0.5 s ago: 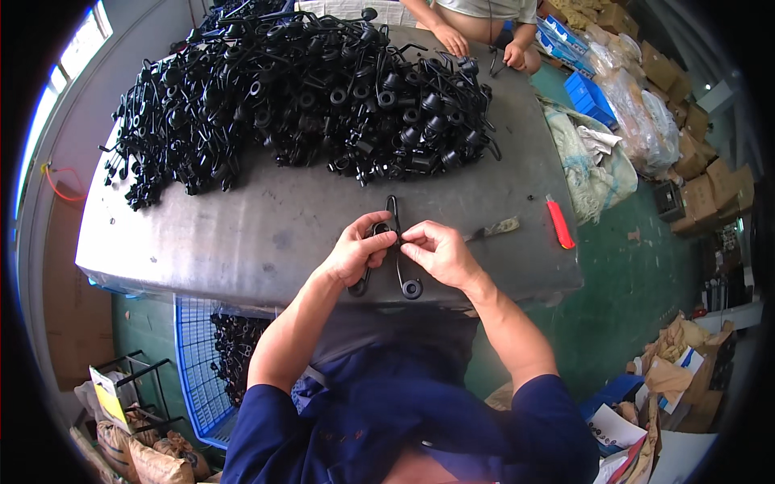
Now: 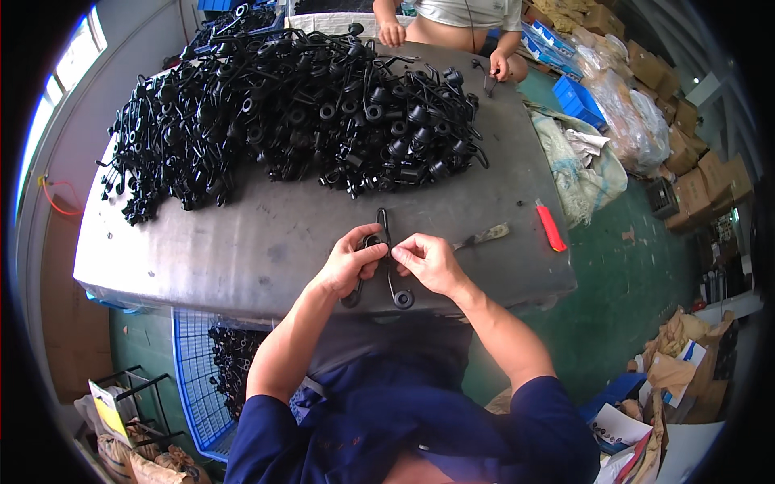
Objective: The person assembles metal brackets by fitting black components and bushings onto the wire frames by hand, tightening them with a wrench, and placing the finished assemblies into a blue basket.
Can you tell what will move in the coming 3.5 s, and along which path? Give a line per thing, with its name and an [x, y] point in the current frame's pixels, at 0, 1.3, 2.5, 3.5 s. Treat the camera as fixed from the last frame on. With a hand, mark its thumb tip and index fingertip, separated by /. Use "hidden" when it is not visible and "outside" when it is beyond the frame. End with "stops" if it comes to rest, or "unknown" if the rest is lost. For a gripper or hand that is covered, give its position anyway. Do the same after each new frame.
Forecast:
black wire bracket assembly: [380, 249] [368, 244] [351, 232] [364, 242]
flat metal wrench: [484, 236] [473, 243] [403, 257] [439, 255]
left hand: [385, 246]/[382, 228] [358, 220]/[367, 218] [345, 224]/[333, 208] [378, 262]/[365, 224]
right hand: [395, 252]/[397, 254] [493, 251]/[492, 236] [413, 273]/[418, 257] [429, 252]/[432, 235]

